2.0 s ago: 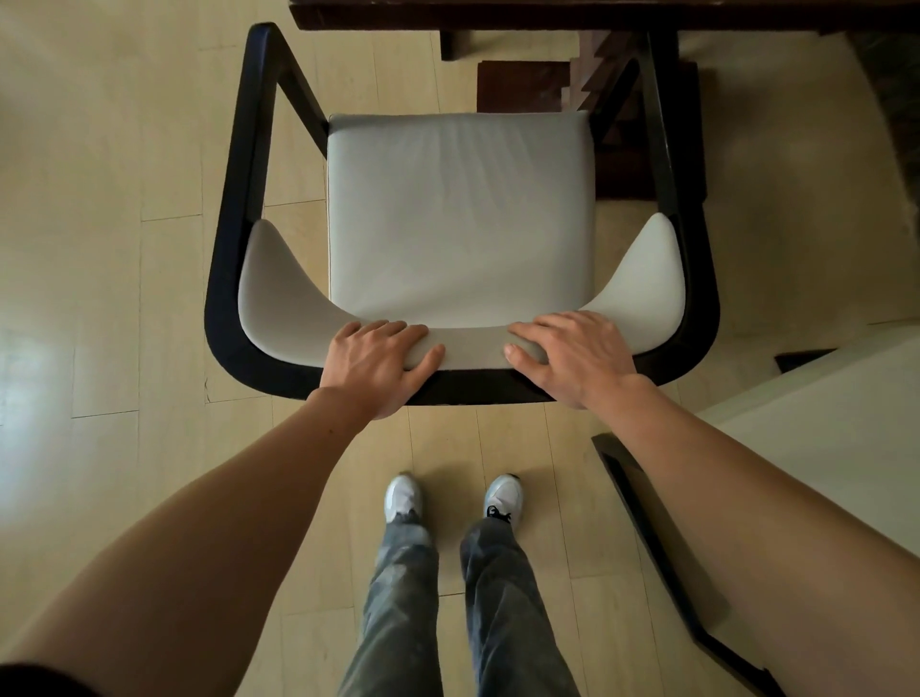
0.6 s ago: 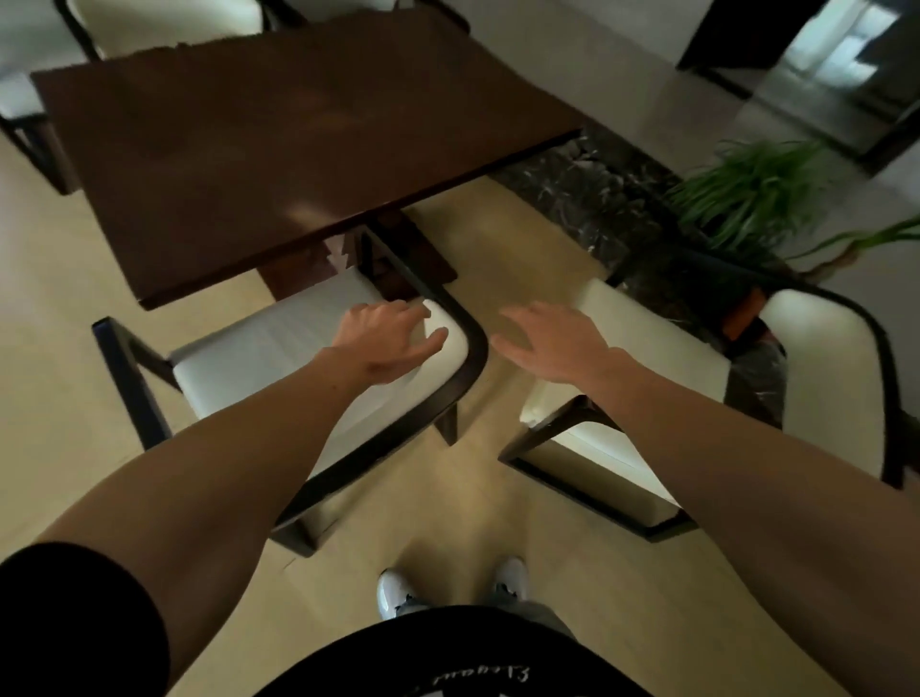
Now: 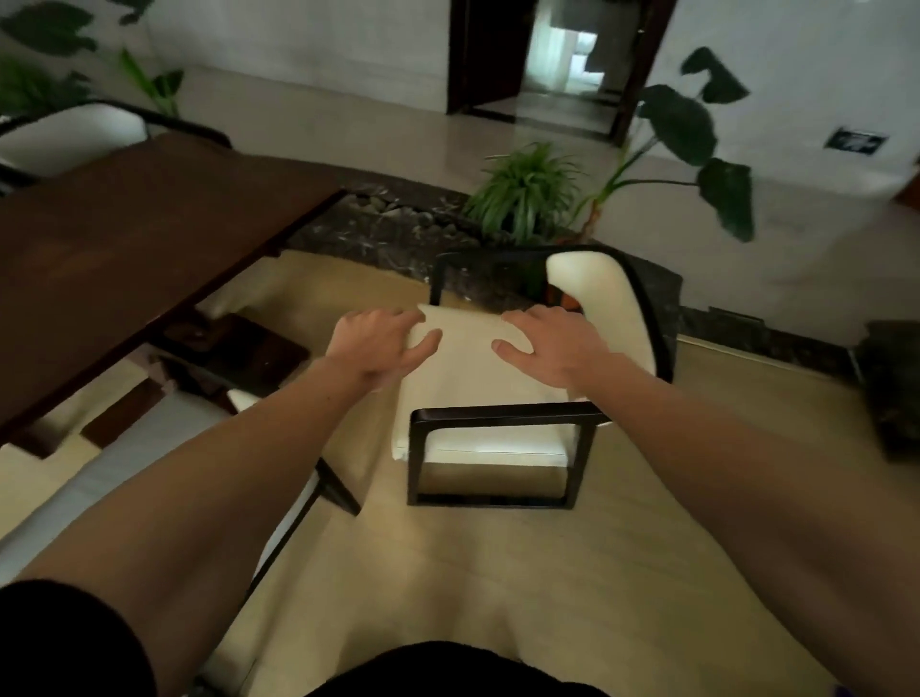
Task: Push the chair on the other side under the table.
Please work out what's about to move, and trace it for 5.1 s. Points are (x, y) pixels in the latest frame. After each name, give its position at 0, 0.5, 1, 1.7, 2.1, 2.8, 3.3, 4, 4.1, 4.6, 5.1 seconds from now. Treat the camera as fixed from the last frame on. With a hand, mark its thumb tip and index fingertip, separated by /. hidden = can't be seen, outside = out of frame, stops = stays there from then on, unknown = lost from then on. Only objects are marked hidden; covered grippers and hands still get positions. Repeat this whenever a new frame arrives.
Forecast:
left hand: (449, 330)/(429, 317) (682, 333)/(649, 315) (775, 304)/(749, 293) (822, 287)/(786, 286) (823, 275)/(790, 272) (717, 245)/(685, 253) (683, 260)/(658, 273) (656, 300)/(636, 315) (645, 308)/(625, 324) (646, 317)/(630, 341) (642, 321)/(630, 343)
right hand: (504, 342)/(514, 314) (707, 345)/(711, 318) (805, 317)/(815, 299) (863, 294)/(860, 285) (866, 278)/(842, 272) (745, 244)/(722, 235) (698, 247)/(668, 248) (649, 284)/(620, 287) (638, 295)/(610, 298) (641, 301)/(615, 311) (638, 303)/(615, 311)

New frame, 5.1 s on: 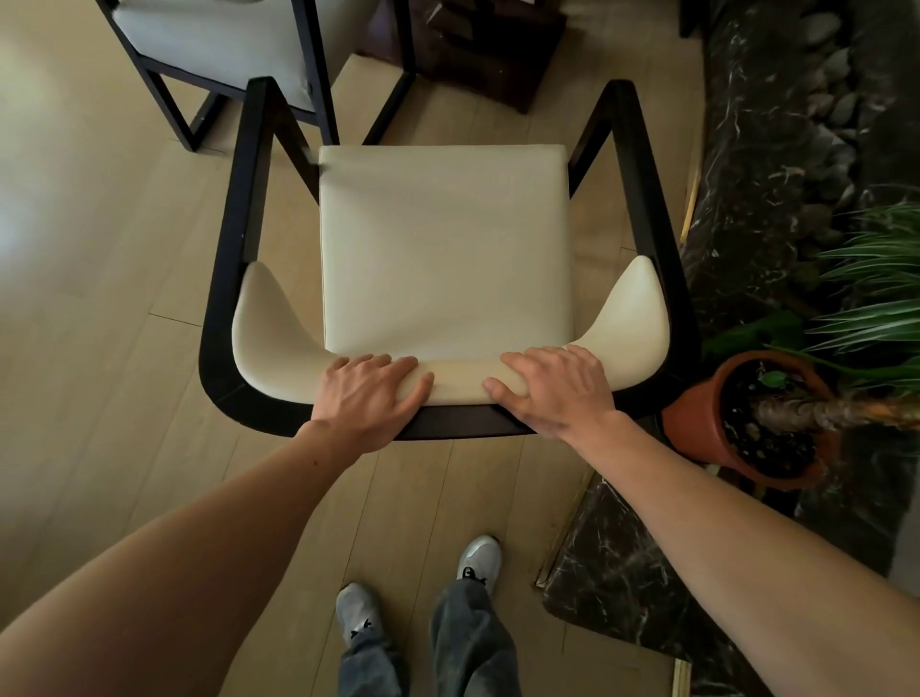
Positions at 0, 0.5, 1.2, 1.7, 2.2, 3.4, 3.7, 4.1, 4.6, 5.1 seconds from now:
left hand: (427, 372)/(412, 373) (435, 386)/(422, 379) (417, 430)/(401, 440) (420, 384)/(402, 398) (437, 311)/(420, 328) (463, 116)/(456, 141) (463, 74)/(456, 103) (466, 32)/(453, 68) outside/(459, 36) outside/(468, 9)
right hand: (488, 376)/(509, 363) (494, 388)/(515, 375) (481, 454)/(505, 433) (484, 407)/(508, 393) (497, 331)/(516, 331) (516, 131)/(528, 158) (514, 88)/(527, 119) (516, 46)/(527, 77) (521, 14)/(532, 47) outside/(537, 30)

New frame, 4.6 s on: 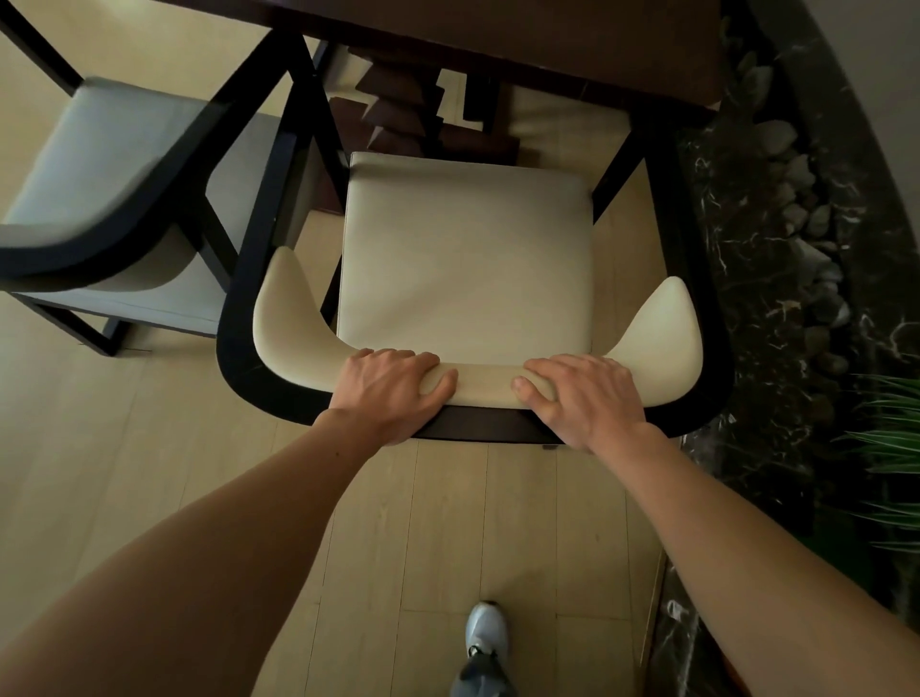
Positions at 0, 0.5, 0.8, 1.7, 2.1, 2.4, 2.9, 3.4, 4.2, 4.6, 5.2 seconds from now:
left hand: (448, 368)/(432, 377) (451, 324)/(436, 330) (446, 311)/(434, 314) (416, 288)/(407, 297) (390, 292)/(386, 296) (378, 294)/(377, 297) (354, 296)/(357, 295) (348, 299)/(353, 299) (355, 321)/(358, 322) (358, 318)/(360, 316) (362, 295)/(364, 296)
right hand: (518, 376)/(526, 366) (516, 334)/(527, 335) (511, 321)/(527, 330) (483, 300)/(503, 312) (456, 310)/(482, 328) (447, 314)/(475, 332) (421, 318)/(454, 339) (416, 319)/(450, 344) (422, 339)/(454, 358) (422, 335)/(452, 348) (429, 316)/(460, 341)

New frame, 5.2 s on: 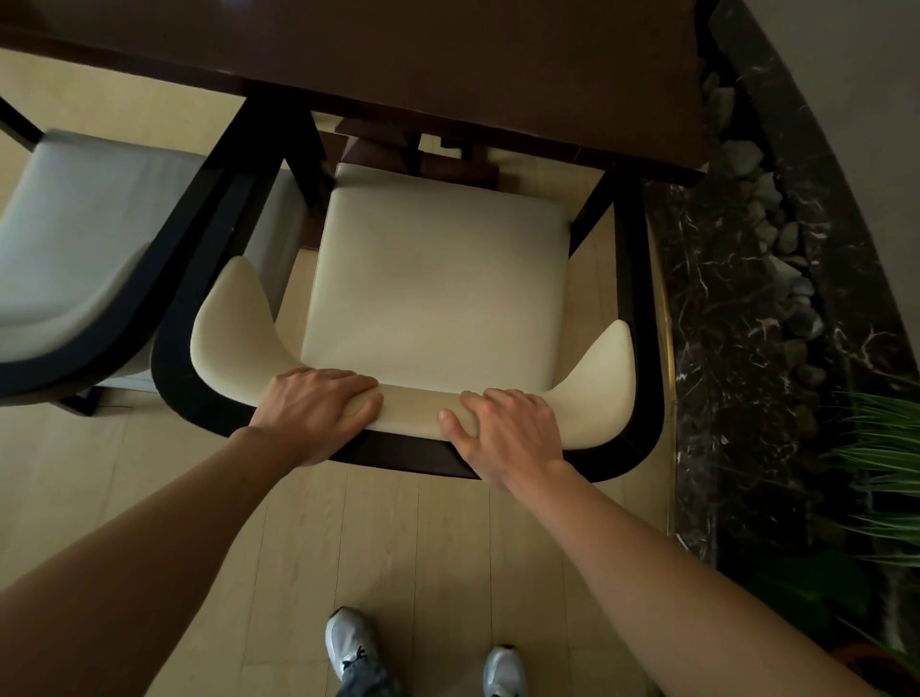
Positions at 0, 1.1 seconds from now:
cream armchair with black frame: (436, 299) (384, 319)
left hand: (377, 393)/(374, 381) (334, 399)/(328, 406)
right hand: (446, 406)/(474, 421) (412, 421)/(441, 421)

